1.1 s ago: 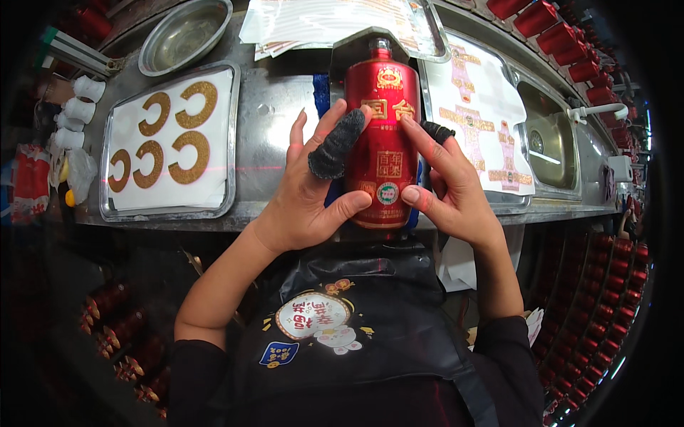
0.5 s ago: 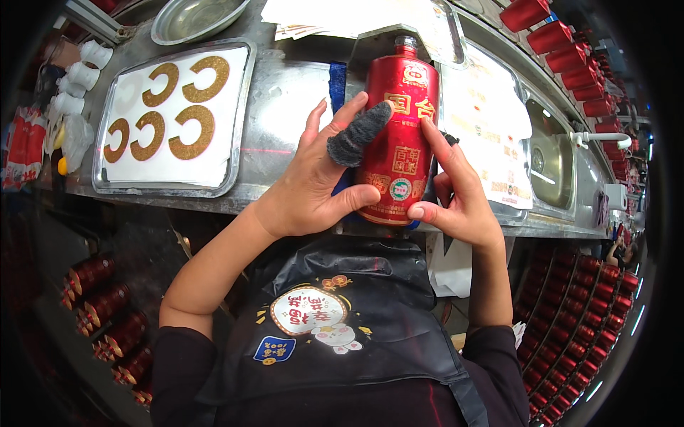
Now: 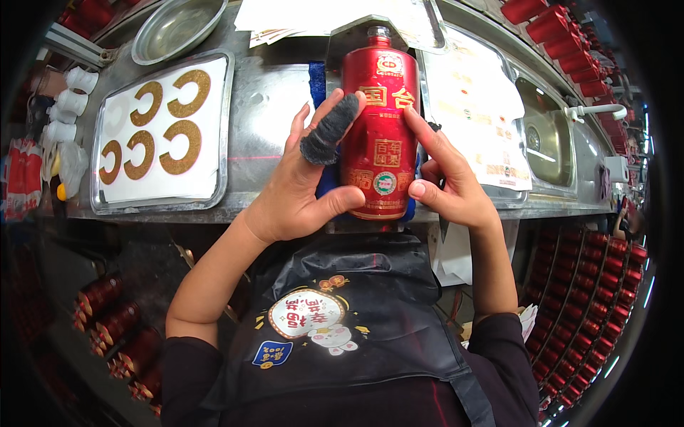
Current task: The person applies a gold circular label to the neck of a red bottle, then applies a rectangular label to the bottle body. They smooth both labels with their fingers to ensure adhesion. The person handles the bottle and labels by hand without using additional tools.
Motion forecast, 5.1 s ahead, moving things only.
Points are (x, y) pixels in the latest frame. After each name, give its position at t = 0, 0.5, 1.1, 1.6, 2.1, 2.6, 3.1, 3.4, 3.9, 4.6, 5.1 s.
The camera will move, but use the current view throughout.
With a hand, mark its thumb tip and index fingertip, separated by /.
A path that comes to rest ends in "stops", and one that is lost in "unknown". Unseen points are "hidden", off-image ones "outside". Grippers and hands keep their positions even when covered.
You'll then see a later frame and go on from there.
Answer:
red bottle with gold labels: (379, 130) (379, 130) (379, 128) (381, 123) (380, 141) (381, 125) (380, 129) (380, 128) (376, 127) (365, 126) (362, 127)
dark blue squeegee: (442, 220) (444, 221) (425, 205) (409, 193) (363, 107) (454, 87) (413, 76) (402, 198) (419, 199) (401, 180) (434, 191)
left hand: (365, 200)/(360, 110) (364, 189)/(358, 109) (362, 200)/(343, 102) (372, 208)/(364, 117) (373, 208)/(338, 100) (374, 153)/(327, 85) (346, 160)/(305, 99) (322, 175)/(287, 117) (340, 216)/(315, 128) (374, 217)/(333, 104) (373, 217)/(330, 108)
right hand: (405, 192)/(402, 116) (409, 187)/(403, 116) (440, 146)/(439, 100) (414, 197)/(418, 173) (370, 91)/(358, 64) (438, 75)/(452, 58) (419, 92)/(414, 77) (393, 223)/(384, 214) (408, 228)/(404, 224) (398, 189)/(413, 181) (434, 174)/(447, 174)

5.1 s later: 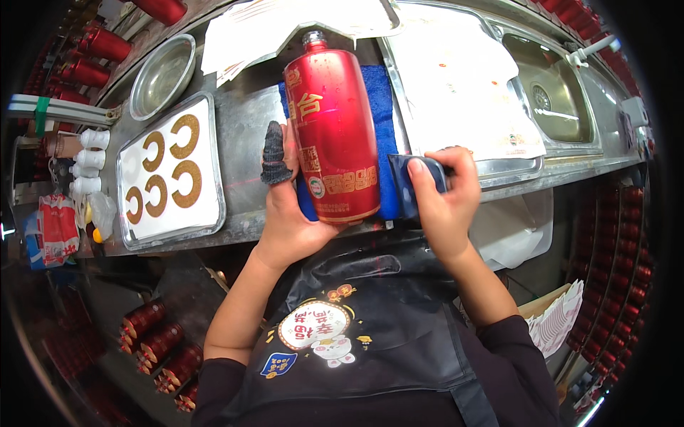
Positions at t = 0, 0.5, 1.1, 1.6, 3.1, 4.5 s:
red bottle with gold labels: (332, 132) (336, 132) (346, 130) (354, 119) (342, 129) (342, 130)
dark blue squeegee: (415, 181) (408, 172) (405, 189) (359, 172) hidden (434, 165)
left hand: (366, 218)/(296, 123) (356, 206)/(300, 130) (371, 200)/(290, 129) (369, 194)/(312, 132) (374, 220)/(298, 132) (366, 211)/(316, 125)
right hand: (410, 163)/(427, 159) (403, 154)/(418, 151) (375, 195)/(386, 178) (364, 207)/(335, 197) (341, 153)/(334, 136) (426, 157)/(438, 149)

